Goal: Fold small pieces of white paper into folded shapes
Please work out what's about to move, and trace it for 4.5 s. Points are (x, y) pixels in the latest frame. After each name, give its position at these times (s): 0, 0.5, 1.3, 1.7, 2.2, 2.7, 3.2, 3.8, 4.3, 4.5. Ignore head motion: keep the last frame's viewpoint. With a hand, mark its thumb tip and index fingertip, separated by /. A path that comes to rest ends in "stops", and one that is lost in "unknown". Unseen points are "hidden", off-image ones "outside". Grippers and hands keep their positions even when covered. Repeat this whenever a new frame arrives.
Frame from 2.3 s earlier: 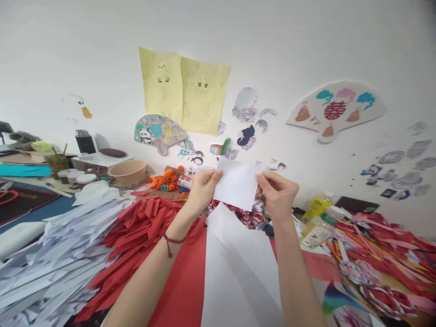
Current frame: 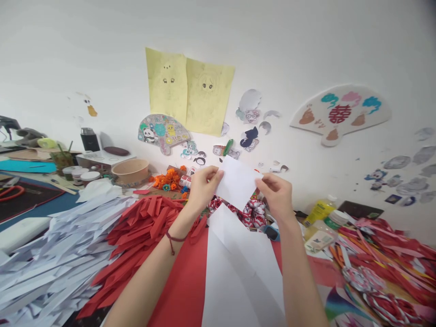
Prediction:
small white paper piece: (238, 183) (238, 209) (250, 198) (257, 196) (243, 199) (234, 211) (229, 209) (223, 204) (210, 187) (228, 190)
left hand: (223, 172)/(223, 177) (238, 190)/(235, 198) (238, 192)/(239, 197) (230, 181)/(232, 187) (233, 178)/(234, 184) (231, 187)/(233, 190) (225, 184)/(227, 189) (214, 181)/(221, 184) (197, 165)/(200, 170) (208, 166)/(212, 171)
right hand: (255, 179)/(256, 184) (239, 188)/(239, 190) (265, 187)/(258, 191) (272, 178)/(272, 182) (254, 179)/(253, 181) (239, 193)/(235, 195) (238, 193)/(238, 199) (239, 194)/(239, 198) (252, 188)/(252, 193) (251, 183)/(249, 190)

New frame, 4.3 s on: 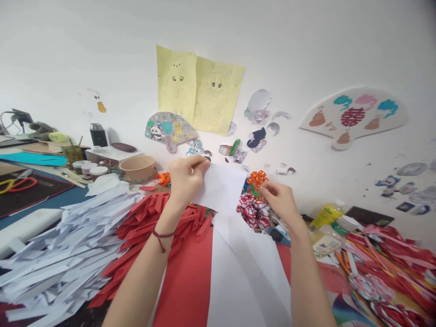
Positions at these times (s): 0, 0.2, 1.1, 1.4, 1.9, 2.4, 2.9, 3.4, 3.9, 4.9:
small white paper piece: (220, 187) (237, 190) (244, 200) (247, 202) (244, 201) (256, 183) (258, 187) (257, 187) (256, 196) (252, 207)
left hand: (208, 165)/(211, 169) (220, 166)/(222, 171) (238, 176)/(238, 180) (239, 178)/(238, 183) (236, 178)/(236, 185) (231, 167)/(236, 175) (248, 198)/(257, 185) (254, 203)/(262, 182) (257, 195)/(247, 187) (248, 187)/(242, 196)
right hand: (260, 190)/(260, 196) (261, 185)/(258, 192) (263, 197)/(248, 191) (250, 192)/(252, 170) (251, 192)/(242, 183) (256, 185)/(255, 188) (257, 188)/(254, 183) (255, 198)/(251, 195) (260, 193)/(257, 188) (258, 188)/(257, 189)

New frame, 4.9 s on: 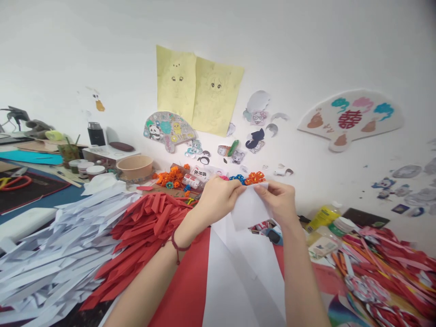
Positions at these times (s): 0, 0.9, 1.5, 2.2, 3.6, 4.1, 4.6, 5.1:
small white paper piece: (249, 207) (247, 209) (254, 203) (244, 212) (247, 202) (238, 213) (241, 216) (241, 216)
left hand: (245, 187)/(239, 196) (246, 191)/(244, 196) (243, 189)/(241, 194) (243, 190)/(242, 197) (238, 181)/(236, 187) (241, 188)/(237, 192) (246, 191)/(243, 195) (245, 191)/(243, 195)
right hand: (256, 188)/(255, 189) (250, 190)/(250, 191) (262, 182)/(262, 186) (248, 186)/(247, 193) (261, 182)/(260, 185) (244, 194)/(240, 194) (246, 196)/(244, 198) (247, 196)/(245, 199)

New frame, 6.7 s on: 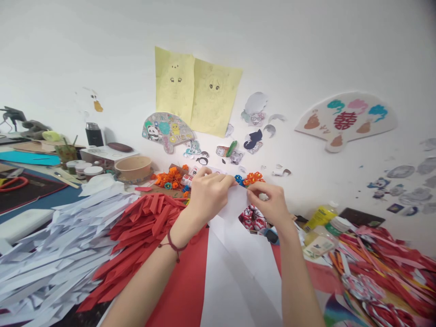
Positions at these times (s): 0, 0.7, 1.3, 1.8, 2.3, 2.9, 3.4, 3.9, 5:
small white paper piece: (233, 204) (219, 186) (243, 201) (254, 199) (250, 209) (251, 223) (252, 221) (252, 221) (250, 225)
left hand: (230, 180)/(231, 186) (208, 162)/(209, 166) (227, 173)/(229, 177) (240, 191)/(239, 198) (235, 175)/(240, 171) (246, 195)/(247, 192) (238, 188)/(242, 190) (241, 191)/(244, 193) (246, 196)/(246, 198)
right hand: (250, 192)/(248, 197) (257, 190)/(255, 193) (250, 194)/(246, 184) (262, 185)/(261, 188) (248, 192)/(262, 203) (243, 197)/(247, 205) (249, 198)/(247, 203) (252, 200)/(251, 205) (250, 198)/(246, 205)

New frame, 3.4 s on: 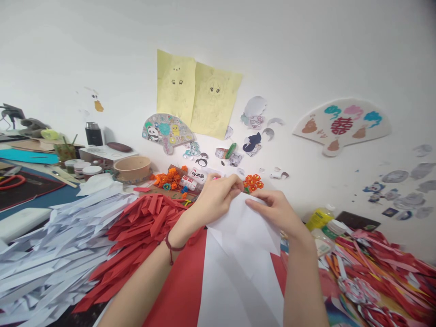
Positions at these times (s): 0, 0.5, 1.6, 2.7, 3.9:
small white paper piece: (250, 223) (250, 223) (248, 226) (246, 224) (238, 211)
left hand: (237, 190)/(241, 192) (240, 193)/(242, 195) (244, 197)/(245, 200) (246, 192)/(245, 194) (231, 187)/(232, 190)
right hand: (247, 200)/(245, 205) (250, 202)/(249, 207) (248, 200)/(244, 207) (249, 195)/(246, 201) (246, 190)/(244, 193)

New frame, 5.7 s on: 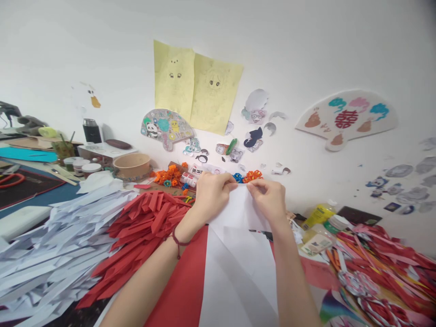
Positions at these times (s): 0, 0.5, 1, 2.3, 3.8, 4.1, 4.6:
small white paper piece: (240, 207) (241, 208) (241, 208) (244, 188) (246, 187) stops
left hand: (233, 183)/(236, 186) (234, 183)/(236, 186) (236, 184)/(237, 187) (227, 172)/(220, 162) (221, 165)/(222, 169) stops
right hand: (249, 184)/(245, 187) (249, 184)/(246, 186) (250, 184)/(247, 186) (263, 182)/(262, 180) (272, 175)/(270, 177) (274, 175)/(273, 177) (275, 174)/(275, 176)

